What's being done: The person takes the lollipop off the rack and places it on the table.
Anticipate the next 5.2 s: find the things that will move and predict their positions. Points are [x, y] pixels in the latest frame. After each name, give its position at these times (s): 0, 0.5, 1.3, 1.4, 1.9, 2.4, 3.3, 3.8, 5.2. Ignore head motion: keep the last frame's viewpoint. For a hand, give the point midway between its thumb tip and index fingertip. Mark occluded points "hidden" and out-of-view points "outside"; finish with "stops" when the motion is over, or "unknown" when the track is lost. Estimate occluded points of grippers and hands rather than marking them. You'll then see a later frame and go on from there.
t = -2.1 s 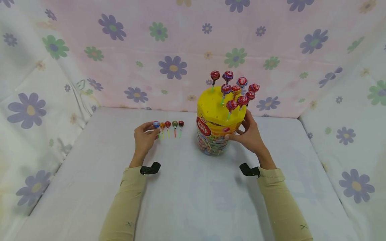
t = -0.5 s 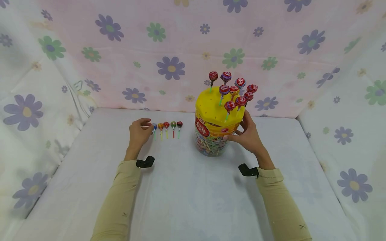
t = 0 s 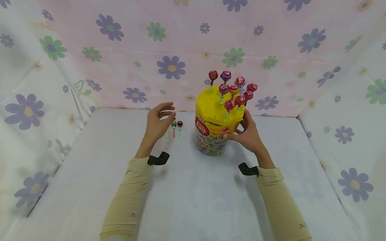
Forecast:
dark red lollipop: [213, 76] [213, 76] [213, 75] [213, 75] [204, 71] [182, 92] [156, 120] [148, 126] [149, 127]
left hand: [171, 109] [191, 90] [209, 79] [209, 78] [200, 75] [179, 95] [152, 123] [144, 130] [147, 125]

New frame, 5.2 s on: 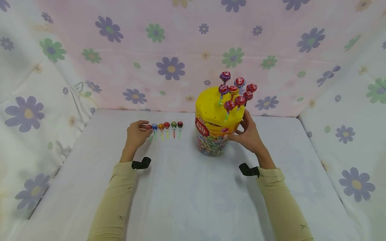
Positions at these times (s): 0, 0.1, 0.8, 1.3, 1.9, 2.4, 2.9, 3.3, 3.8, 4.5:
purple lollipop with green stick: [223, 90] [223, 90] [223, 90] [223, 89] [220, 85] [192, 95] [162, 111] [148, 124] [143, 128] [143, 128]
left hand: [147, 126] [150, 124] [189, 94] [217, 91] [215, 87] [188, 97] [159, 112] [145, 125] [139, 130] [138, 129]

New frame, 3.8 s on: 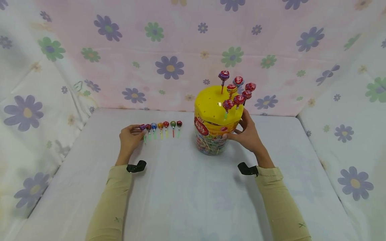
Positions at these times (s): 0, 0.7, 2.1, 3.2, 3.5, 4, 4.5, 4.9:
purple lollipop with red stick: [224, 76] [224, 76] [224, 76] [226, 76] [226, 73] [212, 76] [182, 95] [174, 121]
left hand: [139, 129] [137, 128] [173, 96] [222, 79] [222, 76] [208, 79] [180, 98] [170, 123]

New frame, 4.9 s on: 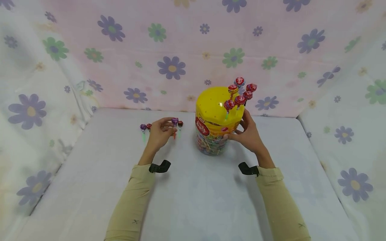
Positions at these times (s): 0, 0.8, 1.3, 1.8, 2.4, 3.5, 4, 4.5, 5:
purple lollipop with red stick: [175, 121] [175, 132] stops
red lollipop with green stick: [229, 105] [229, 105] [229, 105] [229, 105] [229, 105] [213, 108] [176, 120] [169, 132] [169, 133]
left hand: [171, 123] [171, 134] [169, 132] [179, 116] [220, 108] [208, 112] [173, 123] [166, 134] [166, 135]

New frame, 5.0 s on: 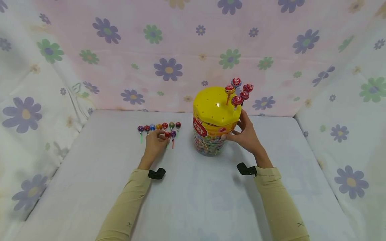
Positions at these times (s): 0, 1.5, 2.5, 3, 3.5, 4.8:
yellow and red lollipop: [229, 90] [229, 90] [213, 89] [171, 99] [154, 117] [161, 135]
left hand: [163, 136] [215, 95] [209, 91] [170, 102] [151, 118] [157, 136]

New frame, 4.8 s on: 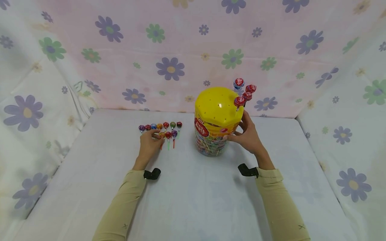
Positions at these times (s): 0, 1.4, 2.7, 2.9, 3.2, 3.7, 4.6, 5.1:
red lollipop with yellow stick: [239, 102] [239, 102] [242, 101] [243, 99] [233, 100] [208, 105] [164, 122] [156, 134]
left hand: [158, 135] [179, 115] [239, 103] [239, 101] [230, 102] [205, 108] [160, 123] [152, 135]

